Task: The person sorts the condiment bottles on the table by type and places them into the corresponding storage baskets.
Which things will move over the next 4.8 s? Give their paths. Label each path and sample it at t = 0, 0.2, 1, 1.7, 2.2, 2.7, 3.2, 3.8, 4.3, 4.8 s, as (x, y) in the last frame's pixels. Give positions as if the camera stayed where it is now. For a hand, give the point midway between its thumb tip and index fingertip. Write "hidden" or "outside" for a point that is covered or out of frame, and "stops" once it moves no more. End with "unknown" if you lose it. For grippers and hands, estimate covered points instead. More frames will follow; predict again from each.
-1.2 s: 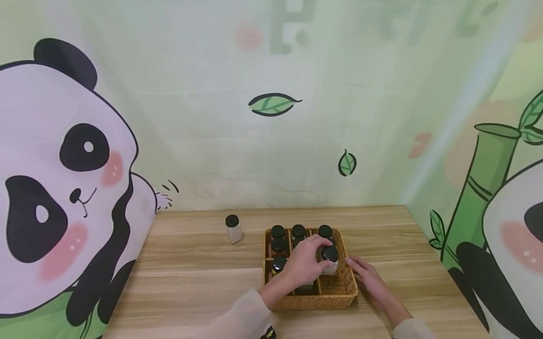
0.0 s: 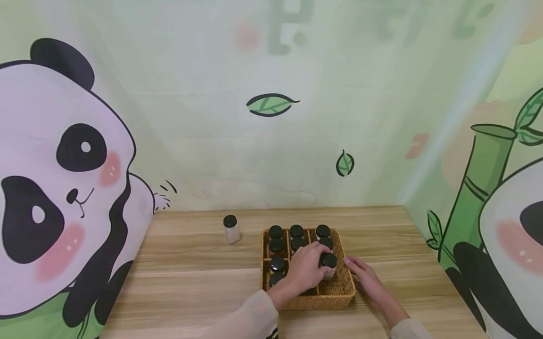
black-lidded jar of white seasoning: (232, 229) (232, 229) (232, 229) (232, 229) (232, 229) (232, 228) (231, 229) (230, 228) (252, 228) (284, 242)
left hand: (324, 253) (324, 254) (320, 246) (264, 219) (236, 215) (232, 215) (232, 218) (234, 218) (255, 219) (285, 232)

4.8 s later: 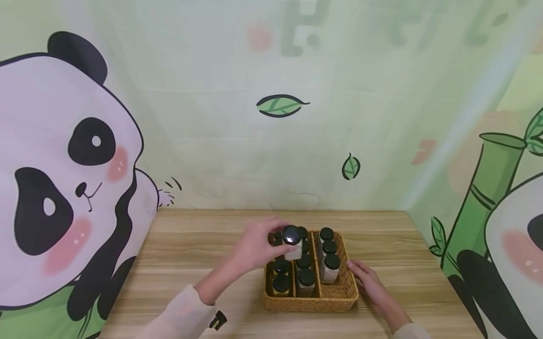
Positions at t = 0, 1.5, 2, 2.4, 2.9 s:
black-lidded jar of white seasoning: (293, 243) (338, 282) stops
left hand: (291, 233) (334, 271) stops

